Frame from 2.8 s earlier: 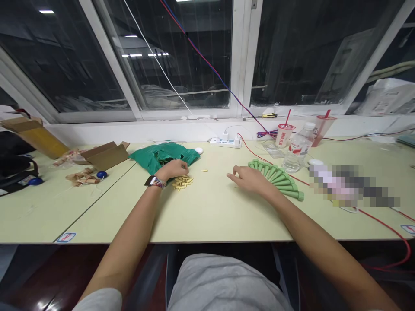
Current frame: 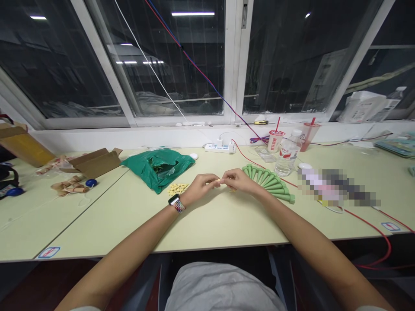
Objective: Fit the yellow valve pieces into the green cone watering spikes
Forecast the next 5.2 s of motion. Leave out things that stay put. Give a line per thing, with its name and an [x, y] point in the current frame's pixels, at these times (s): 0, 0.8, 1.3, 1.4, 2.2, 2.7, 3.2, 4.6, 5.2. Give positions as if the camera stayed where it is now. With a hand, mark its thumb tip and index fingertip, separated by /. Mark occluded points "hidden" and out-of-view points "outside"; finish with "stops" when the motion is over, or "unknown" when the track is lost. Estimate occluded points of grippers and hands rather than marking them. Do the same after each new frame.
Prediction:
yellow valve piece: [221, 181] [221, 178] [220, 177] [221, 177] [224, 176] [229, 187] [232, 188] [237, 195] [237, 195]
yellow valve pin: hidden hidden hidden hidden [213, 172] [202, 175] [203, 174] [199, 176] hidden
yellow valve piece: hidden hidden hidden hidden hidden hidden hidden [187, 186] [215, 171]
left hand: [221, 181]/[220, 188] [220, 178]/[216, 189] [218, 177]/[216, 182] [218, 177]/[215, 182] [211, 170]/[211, 173] [198, 173]/[201, 174] [200, 177]/[205, 172] [188, 185]/[188, 186] [214, 172]/[216, 173]
right hand: [219, 181]/[224, 186] [221, 179]/[221, 181] [220, 179]/[221, 179] [221, 179]/[221, 179] [224, 177]/[223, 177] [235, 187]/[233, 188] [234, 183]/[233, 185] [232, 178]/[230, 181] [216, 175]/[215, 177]

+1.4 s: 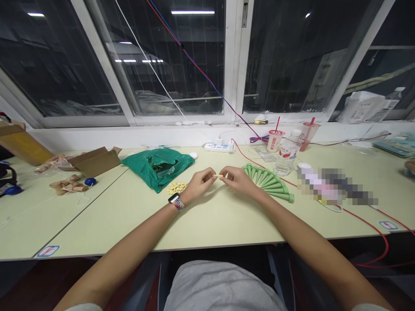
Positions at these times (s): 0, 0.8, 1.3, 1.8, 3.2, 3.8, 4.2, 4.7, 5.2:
yellow valve piece: [220, 176] [224, 175] [229, 186] [232, 187] [237, 194] [237, 194] hidden hidden hidden
yellow valve pin: hidden [213, 171] [201, 174] [202, 173] [199, 175] hidden hidden hidden hidden
yellow valve piece: hidden hidden hidden hidden [186, 185] [215, 170] [218, 174] [220, 180] [220, 181]
left hand: [217, 176]/[215, 181] [211, 169]/[210, 172] [198, 172]/[200, 173] [200, 176]/[205, 171] [187, 184]/[187, 185] [214, 171]/[215, 172] [218, 175]/[218, 176] [220, 180]/[217, 183] [220, 180]/[219, 186]
right hand: [220, 178]/[220, 178] [224, 176]/[223, 176] [234, 186]/[232, 187] [234, 183]/[233, 185] [231, 177]/[230, 180] [216, 174]/[214, 176] [219, 175]/[220, 181] [220, 180]/[223, 186] [220, 179]/[223, 186]

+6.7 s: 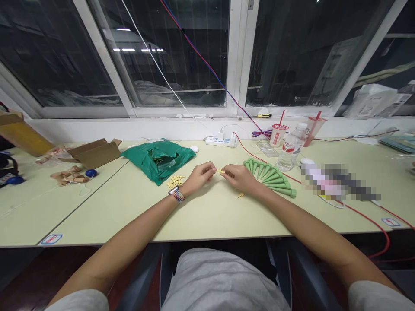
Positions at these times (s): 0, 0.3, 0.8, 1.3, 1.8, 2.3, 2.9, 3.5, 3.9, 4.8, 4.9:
yellow valve piece: [222, 173] [227, 172] [236, 181] [236, 188] [239, 189] [239, 191] [238, 188] hidden hidden hidden hidden
yellow valve pin: [215, 171] [206, 162] [200, 168] [200, 170] [198, 171] [195, 172] [195, 172] hidden hidden hidden hidden
yellow valve piece: hidden hidden hidden hidden hidden hidden [186, 181] [225, 170] [226, 176] stops
left hand: [218, 169]/[214, 175] [204, 160]/[203, 164] [198, 167]/[198, 170] [204, 173]/[204, 168] [201, 172]/[202, 172] [187, 167]/[188, 167] [182, 181]/[184, 182] [225, 172]/[223, 172] [224, 179]/[224, 178] [223, 173]/[217, 181] [224, 173]/[221, 175]
right hand: [223, 174]/[222, 175] [228, 175]/[227, 175] [240, 184]/[237, 185] [241, 188]/[238, 187] [243, 193]/[238, 192] [242, 189]/[243, 191] [238, 174]/[239, 176] [229, 171]/[229, 175] [225, 174]/[229, 180] [223, 181]/[225, 182] [224, 177]/[226, 180]

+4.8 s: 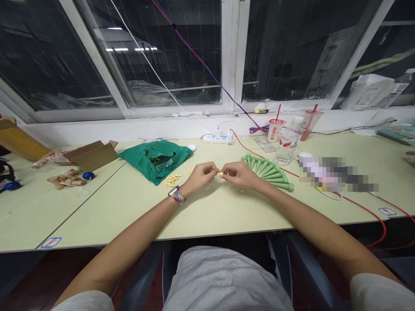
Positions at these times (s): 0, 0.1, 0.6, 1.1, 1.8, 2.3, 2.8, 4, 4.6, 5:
yellow valve piece: [220, 175] [222, 172] [222, 170] [229, 173] [235, 180] [237, 187] [238, 187] hidden hidden hidden
yellow valve pin: hidden hidden hidden [206, 159] [196, 167] [196, 168] [196, 170] hidden hidden hidden
yellow valve piece: hidden hidden hidden hidden hidden hidden hidden [222, 168] [223, 177] [223, 176]
left hand: [220, 170]/[214, 179] [221, 170]/[219, 172] [219, 168]/[217, 174] [204, 158]/[204, 162] [191, 166]/[193, 169] [200, 170]/[199, 170] [184, 162]/[185, 164] [218, 168]/[216, 169] [221, 176]/[222, 180] [220, 175]/[215, 178]
right hand: [221, 178]/[222, 179] [221, 175]/[224, 177] [222, 171]/[224, 173] [230, 176]/[229, 177] [238, 178]/[237, 180] [242, 185]/[235, 186] [234, 176]/[232, 178] [221, 171]/[222, 173] [224, 180]/[227, 187] [223, 178]/[222, 180]

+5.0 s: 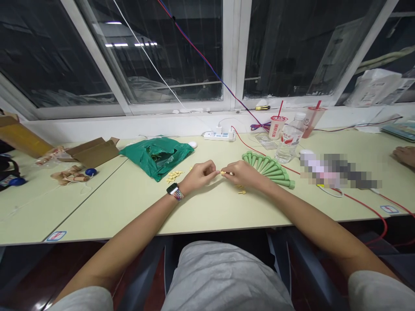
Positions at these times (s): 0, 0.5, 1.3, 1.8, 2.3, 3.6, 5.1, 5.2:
yellow valve piece: [223, 173] [224, 171] [232, 171] [236, 177] [240, 178] stops
yellow valve pin: hidden [217, 170] [204, 159] [197, 166] [199, 166] hidden [195, 170] [195, 170]
left hand: [220, 172]/[216, 174] [220, 169]/[218, 172] [202, 159]/[201, 161] [193, 165]/[194, 168] [202, 168]/[204, 166] [201, 167]/[202, 169] [181, 165]/[180, 166] [183, 162]/[182, 162]
right hand: [224, 174]/[222, 177] [225, 173]/[224, 175] [234, 174]/[232, 176] [243, 180]/[237, 181] [243, 179]/[239, 181] [239, 179]/[236, 180] [240, 169]/[244, 173] [238, 168]/[242, 173]

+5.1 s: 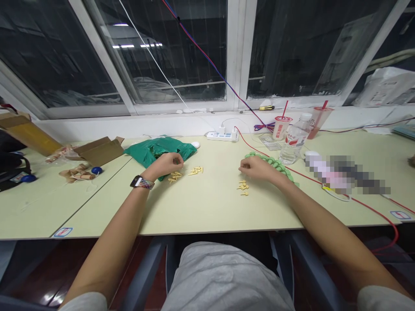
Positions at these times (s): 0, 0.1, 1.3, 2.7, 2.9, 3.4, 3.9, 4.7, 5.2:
yellow valve piece: [181, 162] [185, 158] [226, 175] [237, 170] [242, 174] [244, 179] stops
yellow valve pin: hidden hidden hidden [212, 158] [200, 161] [198, 163] [201, 168] stops
left hand: [184, 165]/[183, 166] [186, 162]/[185, 162] [227, 171]/[224, 177] [210, 159]/[209, 162] [199, 159]/[199, 161] [196, 163]/[198, 162] [201, 165]/[202, 168] stops
right hand: [242, 170]/[247, 174] [241, 169]/[245, 173] [227, 178]/[229, 178] [240, 174]/[237, 174] [245, 178]/[243, 178] [247, 177]/[244, 179] [246, 179]/[240, 179] [246, 176]/[241, 177] [250, 179]/[242, 177]

